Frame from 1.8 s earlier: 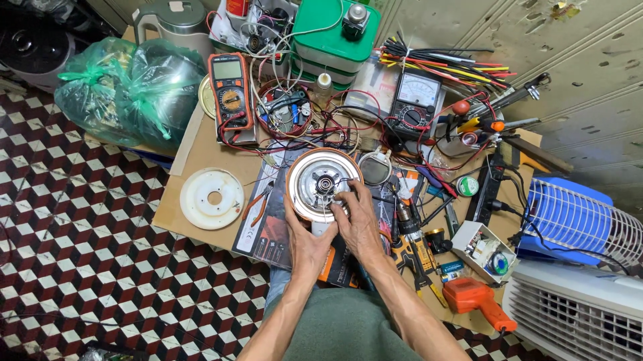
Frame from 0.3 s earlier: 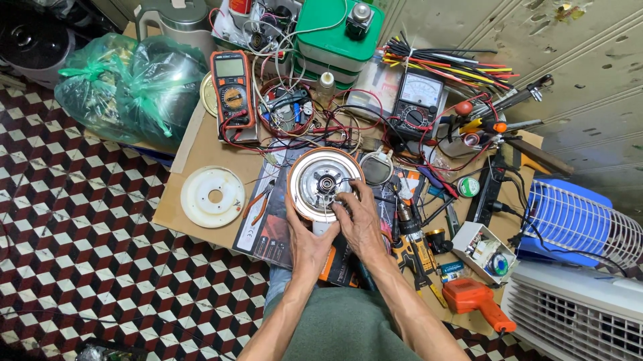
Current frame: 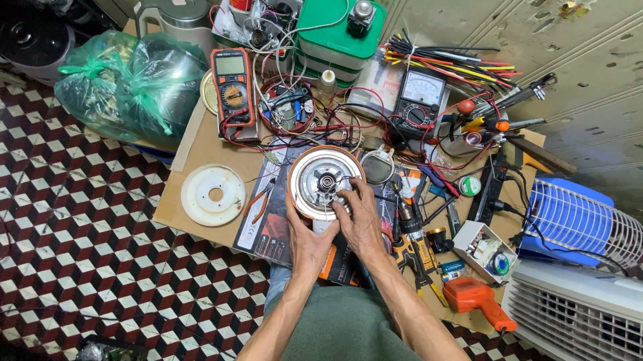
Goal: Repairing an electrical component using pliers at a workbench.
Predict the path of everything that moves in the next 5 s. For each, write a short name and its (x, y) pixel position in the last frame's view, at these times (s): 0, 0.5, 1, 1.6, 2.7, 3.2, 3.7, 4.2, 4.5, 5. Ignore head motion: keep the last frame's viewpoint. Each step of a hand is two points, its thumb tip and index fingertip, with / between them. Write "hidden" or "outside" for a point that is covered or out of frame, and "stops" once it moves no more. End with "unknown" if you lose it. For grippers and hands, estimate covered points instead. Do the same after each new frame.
left hand: (339, 223)/(284, 193) (340, 224)/(284, 195) (338, 225)/(283, 194) (340, 225)/(284, 195) (340, 224)/(284, 194) (338, 227)/(281, 193) (316, 162)/(305, 146) (311, 160)/(303, 146) stops

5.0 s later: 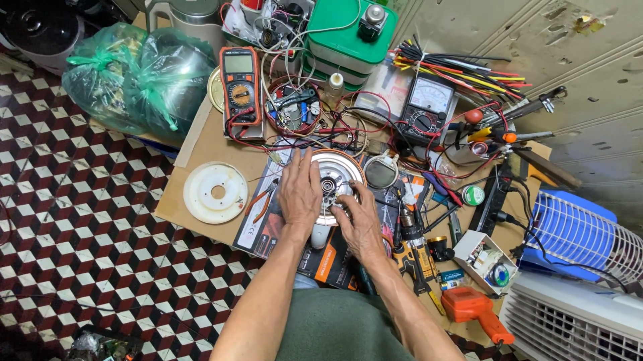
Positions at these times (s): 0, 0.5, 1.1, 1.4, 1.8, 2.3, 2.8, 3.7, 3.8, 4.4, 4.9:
long-nose pliers with yellow-orange handles: hidden hidden hidden hidden hidden hidden hidden (375, 232) (375, 232) (378, 241) (372, 247)
left hand: (315, 163)/(308, 149) (314, 164)/(308, 149) (314, 165)/(308, 149) (313, 164)/(307, 149) (313, 165)/(307, 150) (314, 165)/(308, 149) (315, 165)/(308, 150) (317, 165)/(311, 151) (318, 166)/(313, 150) (321, 166)/(318, 150) (328, 169)/(324, 151)
right hand: (334, 211)/(339, 198) (333, 211)/(338, 198) (333, 211)/(338, 199) (332, 212)/(340, 197) (332, 211)/(343, 196) (332, 212)/(338, 199) (333, 212)/(339, 200) (376, 221)/(378, 210) (404, 226)/(403, 220) (378, 240)/(385, 230) (372, 248)/(361, 252)

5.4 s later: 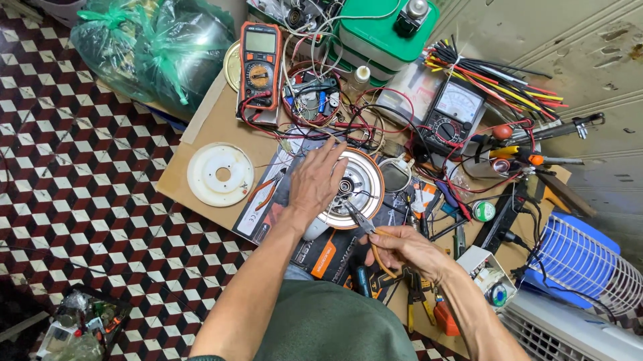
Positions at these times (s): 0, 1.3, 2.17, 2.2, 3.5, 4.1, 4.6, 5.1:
long-nose pliers with yellow-orange handles: (373, 237) (381, 220) (354, 232) (351, 233) (374, 235) (373, 232) (363, 234) (349, 238)
right hand: (373, 233)/(363, 243) (383, 221)/(381, 238) (346, 236)/(352, 253) (343, 236)/(347, 253) (374, 232)/(371, 253) (372, 234)/(376, 252) (355, 244)/(369, 259) (340, 238)/(345, 260)

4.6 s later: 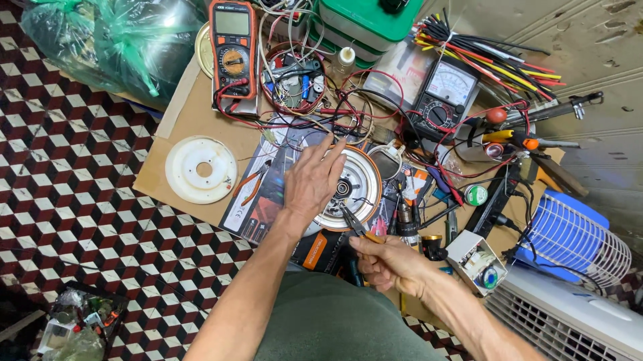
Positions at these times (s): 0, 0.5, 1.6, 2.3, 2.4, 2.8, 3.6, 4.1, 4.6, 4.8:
white electric kettle with orange rim and open base: (344, 189) (343, 190) (344, 188) (346, 191) (346, 192) (345, 193) (339, 206) (332, 200) (343, 202) (343, 200)
long-nose pliers with yellow-orange handles: (362, 234) (346, 238) (374, 230) (376, 226) (376, 228) (367, 237) (386, 231) (391, 223) stops
left hand: (343, 158)/(344, 139) (341, 158)/(343, 139) (342, 159)/(341, 138) (347, 162)/(348, 143) (346, 161)/(348, 143) (347, 162)/(353, 145) (310, 182)/(319, 157) (297, 210)/(279, 178) (346, 202)/(361, 174) (354, 191)/(357, 169)
right hand: (354, 241)/(369, 255) (338, 235)/(344, 258) (374, 227)/(371, 250) (375, 229)/(383, 245) (372, 233)/(385, 247) (362, 240)/(377, 254) (379, 232)/(375, 246) (366, 235)/(369, 226) (359, 237)/(365, 227) (357, 238)/(363, 229)

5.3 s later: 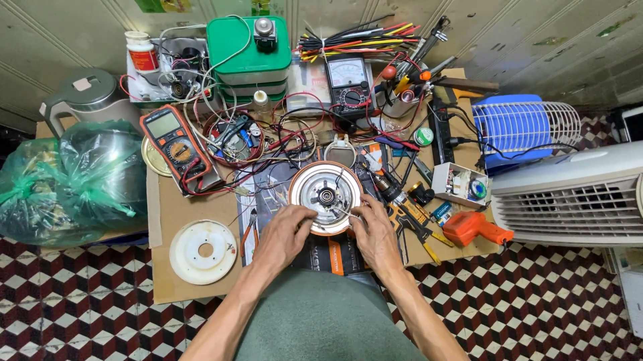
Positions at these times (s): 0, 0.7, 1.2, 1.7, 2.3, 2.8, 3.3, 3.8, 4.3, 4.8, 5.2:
white electric kettle with orange rim and open base: (325, 198) (327, 200) (337, 197) (346, 193) (335, 190) (334, 194) (334, 193) (334, 192) stops
long-nose pliers with yellow-orange handles: (375, 204) (375, 204) (375, 204) (388, 202) (408, 229) (369, 261) (366, 260) (363, 258) stops
left hand: (308, 222)/(312, 214) (317, 231)/(318, 225) (345, 214)/(350, 215) (353, 216)/(356, 211) (354, 223)/(357, 215) (352, 223)/(356, 216) (349, 222)/(353, 216) stops
right hand: (353, 220)/(355, 212) (353, 221)/(356, 214) (399, 214)/(393, 210) (381, 202)/(388, 194) (409, 228)/(394, 230) (370, 261)/(357, 270) (367, 259)/(355, 274) (361, 256)/(351, 272) (359, 255)/(347, 270) (364, 254)/(352, 272) (365, 253)/(353, 272)

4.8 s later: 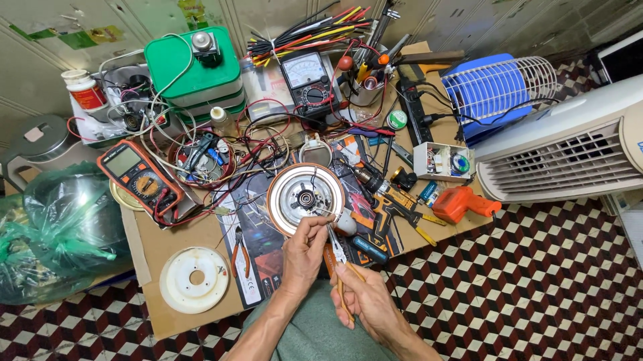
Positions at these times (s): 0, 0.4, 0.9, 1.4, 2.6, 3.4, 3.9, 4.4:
long-nose pliers with yellow-orange handles: (342, 266) (342, 265) (354, 262) (353, 254) (347, 253) (335, 255) (331, 253) (328, 252)
right hand: (345, 263)/(336, 284) (345, 263)/(336, 283) (354, 257)/(343, 274) (353, 252)/(348, 273) (351, 251)/(351, 277) (338, 254)/(325, 271) (332, 252)/(320, 269) (329, 249)/(316, 268)

